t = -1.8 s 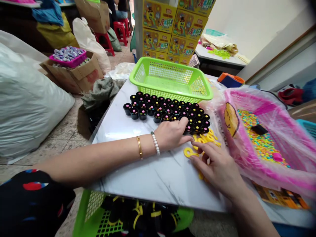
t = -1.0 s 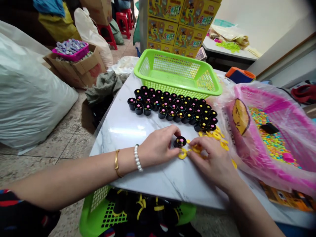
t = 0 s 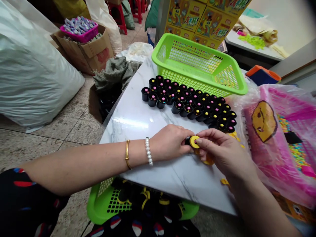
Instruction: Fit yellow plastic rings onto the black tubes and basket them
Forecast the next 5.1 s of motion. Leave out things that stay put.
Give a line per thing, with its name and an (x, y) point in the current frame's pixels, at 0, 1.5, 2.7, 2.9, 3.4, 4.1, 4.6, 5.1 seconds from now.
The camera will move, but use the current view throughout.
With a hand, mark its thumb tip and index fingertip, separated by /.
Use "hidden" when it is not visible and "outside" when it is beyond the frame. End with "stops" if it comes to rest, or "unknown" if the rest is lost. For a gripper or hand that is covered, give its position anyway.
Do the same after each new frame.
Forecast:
black tube: (146, 93) (146, 93) (144, 94) (144, 94) (136, 114) (178, 159) (175, 159) (176, 159)
yellow plastic ring: hidden hidden (196, 160) (194, 162) (195, 169) (201, 171) (181, 160) (182, 160)
left hand: (191, 148)/(196, 143) (197, 150)/(196, 147) (157, 118)/(154, 103) (145, 100)/(144, 90) (142, 119)/(139, 111) (181, 168)/(182, 155) stops
right hand: (195, 140)/(197, 137) (204, 136)/(199, 133) (198, 164)/(191, 156) (198, 161)/(195, 162) (200, 168)/(199, 173) (198, 157)/(198, 154) (186, 158)/(184, 156) (187, 157)/(182, 153)

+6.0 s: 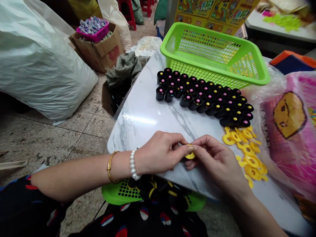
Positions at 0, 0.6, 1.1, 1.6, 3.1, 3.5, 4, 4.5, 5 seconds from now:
black tube: (160, 93) (160, 93) (160, 93) (160, 93) (160, 93) (158, 96) (182, 153) (183, 154) (179, 155)
yellow plastic ring: hidden hidden hidden hidden (222, 155) (196, 164) (192, 165) (196, 157) (183, 157)
left hand: (193, 149)/(189, 154) (196, 164)/(195, 152) (193, 162)/(192, 153) (191, 162)/(194, 153) (175, 150)/(167, 131) (161, 103)/(158, 96) (179, 160)/(184, 149) (182, 163)/(187, 149) (181, 162)/(184, 155)
right hand: (190, 144)/(192, 148) (201, 146)/(195, 147) (187, 150)/(192, 149) (190, 146)/(186, 139) (222, 158)/(222, 152) (201, 166)/(194, 162) (208, 164)/(197, 151) (198, 162)/(194, 144) (189, 161)/(182, 150)

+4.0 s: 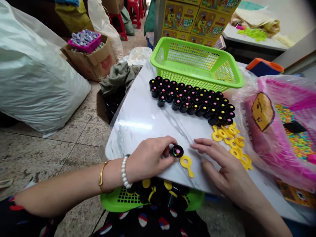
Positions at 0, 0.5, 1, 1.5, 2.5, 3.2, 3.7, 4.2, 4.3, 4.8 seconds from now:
black tube: (177, 152) (177, 153) (173, 155) (177, 155) (180, 154) (178, 160) (174, 187) hidden hidden hidden
yellow plastic ring: (186, 163) (188, 154) (177, 155) (180, 156) (181, 153) (181, 158) (177, 185) hidden hidden hidden
black tube: (161, 101) (161, 101) (161, 101) (161, 101) (161, 101) (161, 101) (161, 101) (161, 101) (161, 101) (173, 128)
yellow plastic ring: hidden hidden hidden hidden hidden hidden hidden (208, 173) (204, 174) (201, 173)
yellow plastic ring: hidden hidden hidden hidden hidden hidden hidden (218, 167) (212, 163) (200, 157)
left hand: (174, 159)/(178, 148) (178, 162)/(180, 149) (176, 160)/(178, 154) (180, 152)/(181, 157) (183, 160)/(185, 152) (187, 168)/(177, 162) (182, 193)/(181, 183) (162, 115)/(156, 108) (164, 107)/(157, 100) (172, 134)/(171, 126)
right hand: (200, 160)/(190, 149) (191, 159)/(185, 143) (183, 159)/(175, 149) (179, 159)/(173, 149) (181, 152)/(186, 151) (177, 155)/(179, 155) (219, 158)/(215, 152) (209, 178)/(208, 169) (211, 172)/(210, 165) (195, 185)/(198, 165)

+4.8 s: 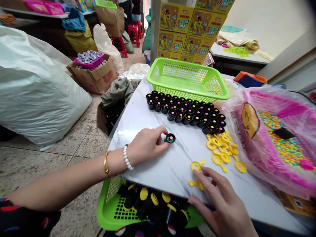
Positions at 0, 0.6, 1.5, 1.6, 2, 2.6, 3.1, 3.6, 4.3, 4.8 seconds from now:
black tube: (170, 139) (173, 162) (170, 163) (171, 163) (170, 164) (168, 164) (171, 166) (174, 167) (173, 167) (158, 223)
yellow plastic ring: (199, 184) (200, 178) (179, 161) (179, 160) (178, 163) (175, 162) (175, 163) (176, 163) (177, 165) (161, 224)
left hand: (169, 145)/(168, 137) (178, 173)/(176, 159) (178, 172)/(178, 161) (178, 172)/(178, 161) (179, 172)/(178, 160) (180, 169)/(181, 171) (175, 158)/(176, 161) (182, 170)/(176, 154) (181, 172)/(183, 161) (175, 229)/(179, 193)
right hand: (194, 198)/(195, 175) (199, 174)/(203, 175) (189, 166)/(188, 163) (185, 163)/(184, 159) (179, 162)/(181, 158) (177, 162)/(178, 159) (174, 160)/(176, 162) (181, 162)/(180, 160) (177, 162)/(177, 158) (207, 168)/(205, 161)

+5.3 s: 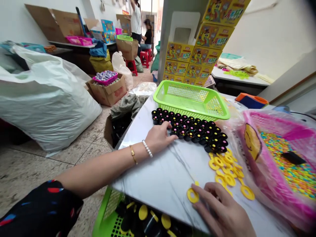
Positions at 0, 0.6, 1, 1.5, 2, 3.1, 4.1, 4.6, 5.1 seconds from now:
black tube: (174, 132) (175, 166) (177, 168) (175, 169) (178, 170) (175, 173) (173, 214) stops
yellow plastic ring: (193, 195) (188, 176) (185, 172) (180, 168) (179, 171) (178, 171) (175, 214) stops
black tube: (182, 134) (182, 134) (182, 134) (182, 134) (182, 134) (182, 134) (182, 133) (181, 146) (184, 165)
yellow plastic ring: hidden hidden hidden hidden hidden hidden (220, 185) (215, 176) (191, 165)
left hand: (177, 137)/(171, 130) (176, 171)/(177, 162) (179, 176)/(182, 165) (178, 177)/(182, 169) (181, 164)/(182, 168) (183, 184)/(182, 170) (191, 137)/(180, 131) (187, 153)/(183, 144) (190, 177)/(190, 168)
right hand: (199, 202)/(194, 188) (192, 177)/(187, 178) (186, 168)/(182, 162) (180, 164)/(180, 163) (180, 164)/(183, 168) (176, 166)/(183, 168) (225, 194)/(227, 186) (219, 181)/(216, 172) (192, 163)/(190, 161)

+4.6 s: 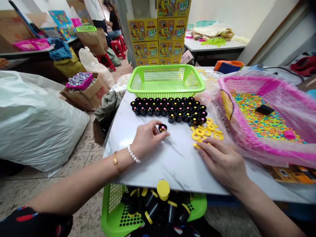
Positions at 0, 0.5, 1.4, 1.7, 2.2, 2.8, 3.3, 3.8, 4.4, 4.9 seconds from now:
black tube: (162, 129) (169, 145) (166, 145) (170, 145) (170, 150) (171, 154) (150, 201) hidden hidden hidden
yellow plastic ring: (197, 145) (173, 143) (170, 143) (172, 145) (173, 149) (173, 152) (151, 197) hidden hidden hidden
green basket of capped tubes: (154, 211) (154, 211) (154, 211) (154, 211) (154, 211) (154, 211) (154, 211) (157, 201) (164, 207) (154, 230)
left hand: (169, 134)/(164, 126) (175, 153)/(175, 145) (173, 146)/(176, 151) (175, 142)/(174, 147) (175, 155)/(175, 152) (177, 158)/(175, 154) (156, 204)/(159, 181) (130, 231)/(137, 219) outside/(138, 232) (139, 208)/(144, 207)
right hand: (201, 149)/(198, 143) (173, 141)/(173, 140) (169, 140)/(174, 143) (170, 139)/(175, 142) (176, 144)/(175, 140) (169, 150)/(172, 143) (176, 216)/(166, 190) (182, 209)/(169, 196) (182, 234)/(170, 215) (200, 190)/(189, 178)

